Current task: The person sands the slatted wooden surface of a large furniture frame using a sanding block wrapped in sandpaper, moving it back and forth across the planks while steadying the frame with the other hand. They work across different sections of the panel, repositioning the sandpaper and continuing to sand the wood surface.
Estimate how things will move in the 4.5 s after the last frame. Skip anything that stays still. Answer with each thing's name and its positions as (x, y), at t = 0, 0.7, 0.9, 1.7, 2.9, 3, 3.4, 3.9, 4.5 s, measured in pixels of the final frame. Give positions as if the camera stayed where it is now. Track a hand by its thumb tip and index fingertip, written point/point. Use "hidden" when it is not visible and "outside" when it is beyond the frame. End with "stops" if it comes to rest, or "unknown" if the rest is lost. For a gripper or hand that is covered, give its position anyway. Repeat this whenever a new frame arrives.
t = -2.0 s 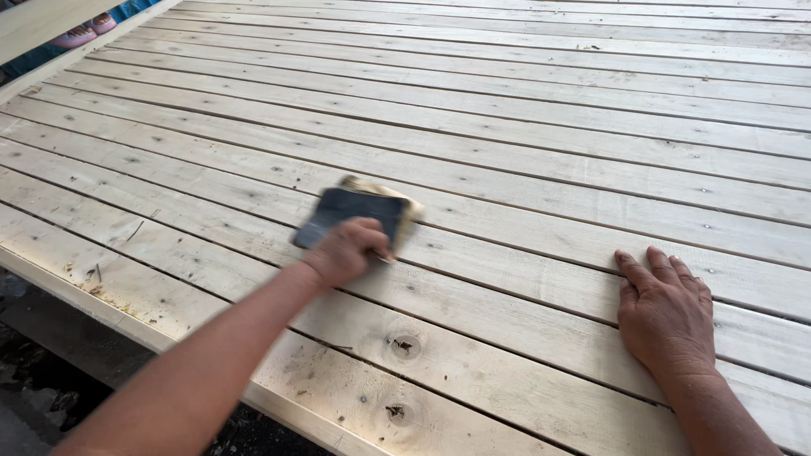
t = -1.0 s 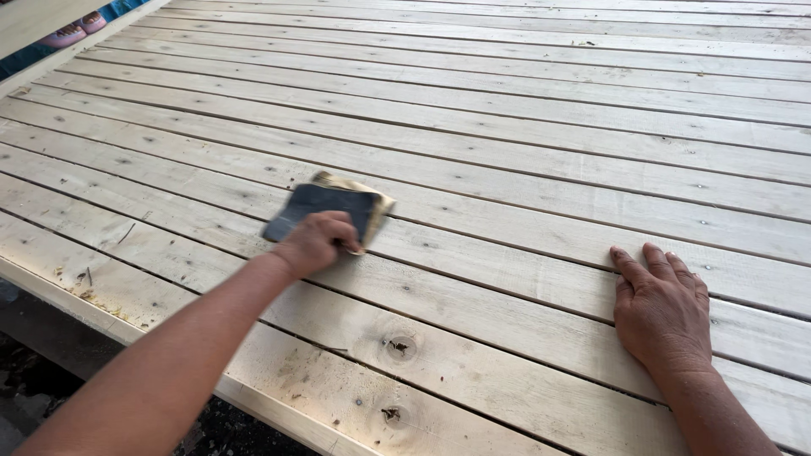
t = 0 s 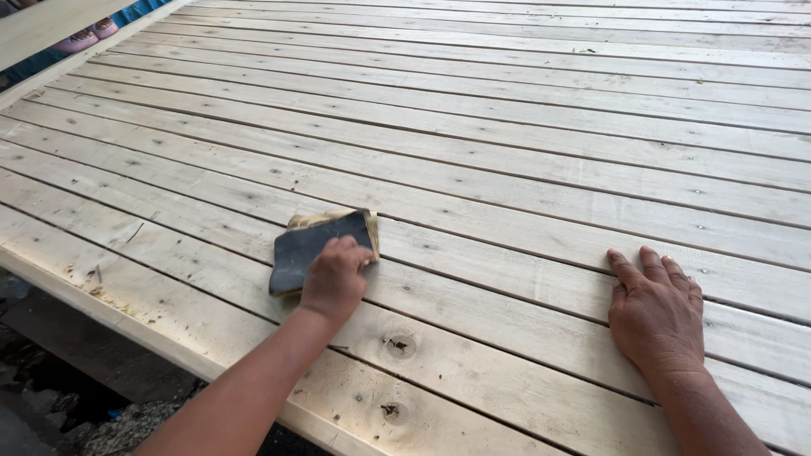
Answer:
black and yellow folded sandpaper: (323, 251) (338, 262) (345, 236) (368, 233) (355, 225) (424, 225) (459, 226) (607, 304) (627, 282)
left hand: (363, 263)/(375, 263) (369, 265)/(383, 265) (371, 261)/(387, 261) (389, 265)/(409, 264) (394, 231)/(388, 200) (458, 231)/(456, 194) (480, 241)/(502, 209) (618, 347)/(667, 317) (598, 263)/(610, 261)
right hand: (618, 281)/(613, 253) (615, 278)/(611, 251) (615, 277)/(611, 250) (615, 275)/(611, 250) (616, 270)/(619, 250) (624, 259)/(627, 245) (727, 260)/(718, 242) (778, 264)/(720, 243) (678, 283)/(663, 262)

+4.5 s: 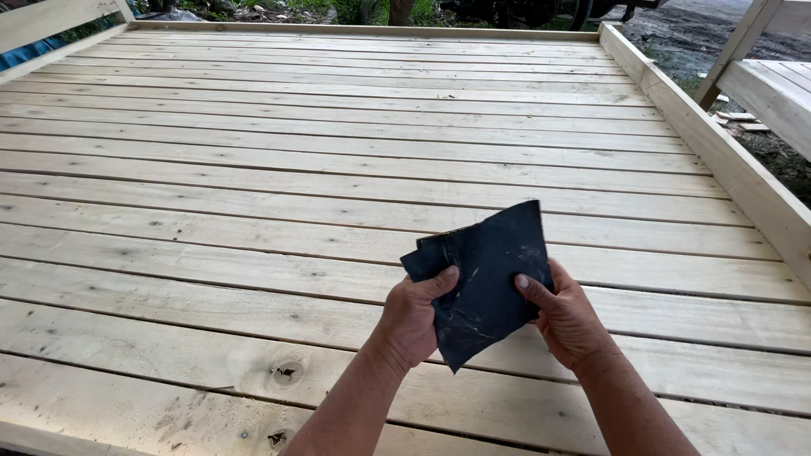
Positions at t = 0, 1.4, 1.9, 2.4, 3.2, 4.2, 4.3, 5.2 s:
black and yellow folded sandpaper: (484, 281) (629, 238) (545, 318) (562, 323) (637, 334) (286, 320) (232, 311) (578, 390)
left hand: (454, 267)/(467, 265) (405, 253)/(412, 248) (410, 258)/(418, 250) (420, 263)/(428, 252) (369, 285)/(373, 273) (300, 344)/(323, 327) (255, 333)/(271, 313) outside/(636, 442)
right hand: (519, 274)/(515, 262) (629, 280)/(643, 241) (526, 356)/(501, 320) (543, 363)/(528, 337) (603, 359)/(583, 320) (606, 303)/(578, 316) (600, 300)/(574, 313) (646, 285)/(592, 301)

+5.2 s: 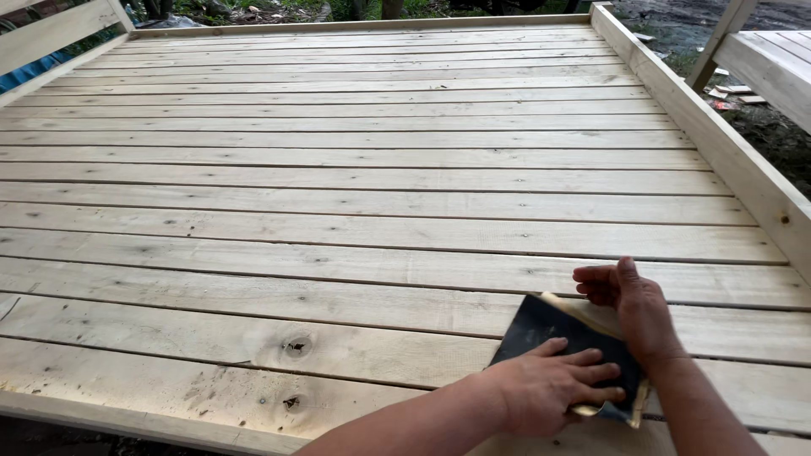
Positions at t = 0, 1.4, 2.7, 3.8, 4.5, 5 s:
black and yellow folded sandpaper: (570, 357) (667, 349) (696, 396) (630, 413) (542, 395) (479, 380)
left hand: (589, 428)/(625, 401) (709, 414)/(746, 387) outside/(783, 446) outside outside/(585, 455) (481, 446)/(516, 426)
right hand: (632, 256)/(582, 275) outside/(768, 277) outside outside outside (739, 271)/(673, 284)

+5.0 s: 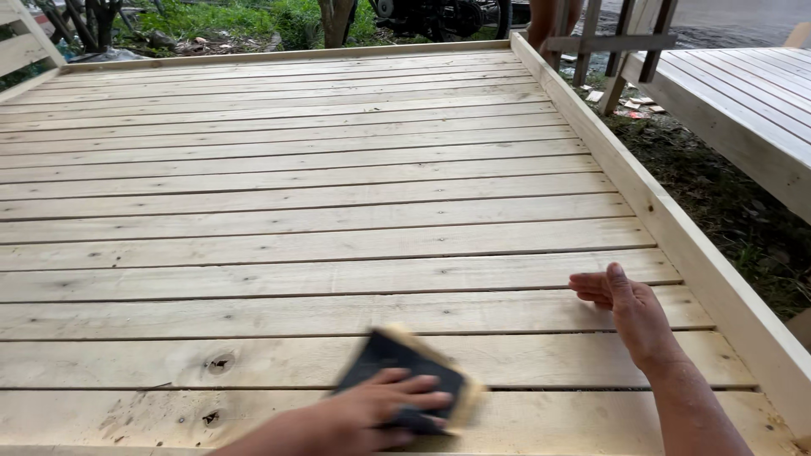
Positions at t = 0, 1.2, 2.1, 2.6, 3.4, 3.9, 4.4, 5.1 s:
black and yellow folded sandpaper: (405, 381) (174, 352) (304, 316) (350, 300) (273, 349) (280, 368) (309, 359) (328, 325)
left hand: (408, 443)/(441, 420) (241, 334)/(220, 305) (336, 324)/(346, 293) (372, 308)/(388, 282) (292, 348)/(309, 340) (307, 383)/(317, 360) (321, 376)/(339, 351) (338, 353)/(362, 332)
right hand: (615, 259)/(572, 276) (436, 272)/(431, 281) (430, 281)/(425, 289) (428, 269)/(438, 253) (434, 276)/(437, 257) stops

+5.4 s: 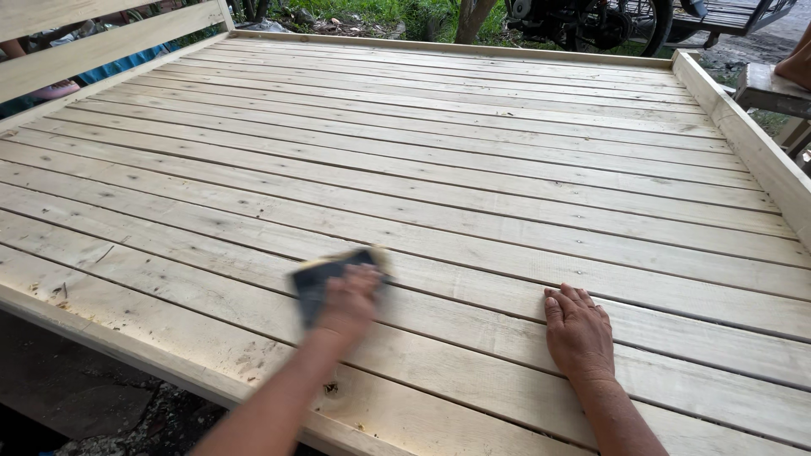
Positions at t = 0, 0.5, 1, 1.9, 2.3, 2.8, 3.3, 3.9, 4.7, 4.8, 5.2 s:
black and yellow folded sandpaper: (340, 284) (272, 306) (335, 328) (369, 367) (262, 304) (275, 302) (298, 307) (343, 324) (322, 332) (284, 307) (312, 315)
left hand: (375, 287)/(383, 265) (306, 317)/(311, 290) (344, 356)/(358, 330) (334, 398)/(344, 387) (268, 343)/(275, 318) (274, 330)/(291, 331) (286, 336)/(311, 333) (339, 363)/(363, 343) (291, 362)/(313, 352) (288, 347)/(301, 339) (310, 358)/(321, 347)
right hand: (551, 300)/(549, 290) (554, 296)/(548, 292) (541, 301)/(534, 293) (536, 299)/(529, 292) (534, 300)/(527, 294) stops

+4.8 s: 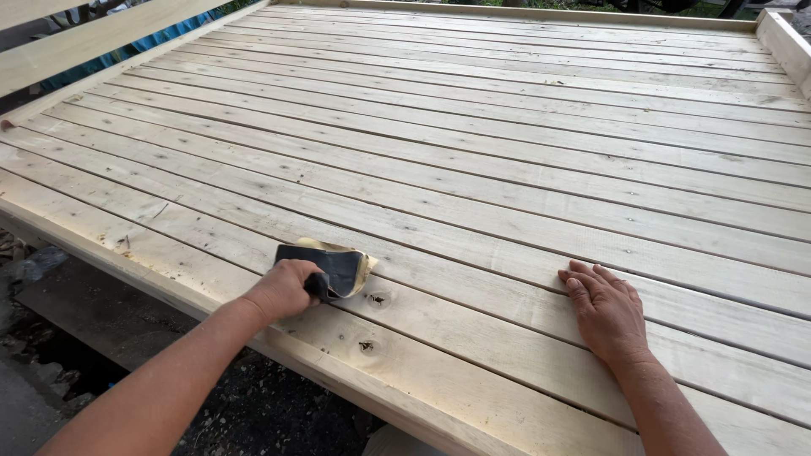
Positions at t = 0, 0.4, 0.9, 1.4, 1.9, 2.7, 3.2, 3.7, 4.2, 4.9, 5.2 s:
black and yellow folded sandpaper: (323, 270) (349, 279) (297, 297) (296, 300) (311, 307) (487, 381) (257, 296) (290, 281) (466, 379) (337, 324) (405, 349)
left hand: (326, 308)/(338, 302) (347, 320)/(357, 311) (275, 326)/(294, 325) (269, 328)/(286, 317) (294, 341)/(321, 329) (464, 415)/(480, 416) (246, 319)/(261, 303) (298, 313)/(298, 294) (491, 441)/(490, 422) (369, 337)/(350, 344) (412, 362)/(394, 365)

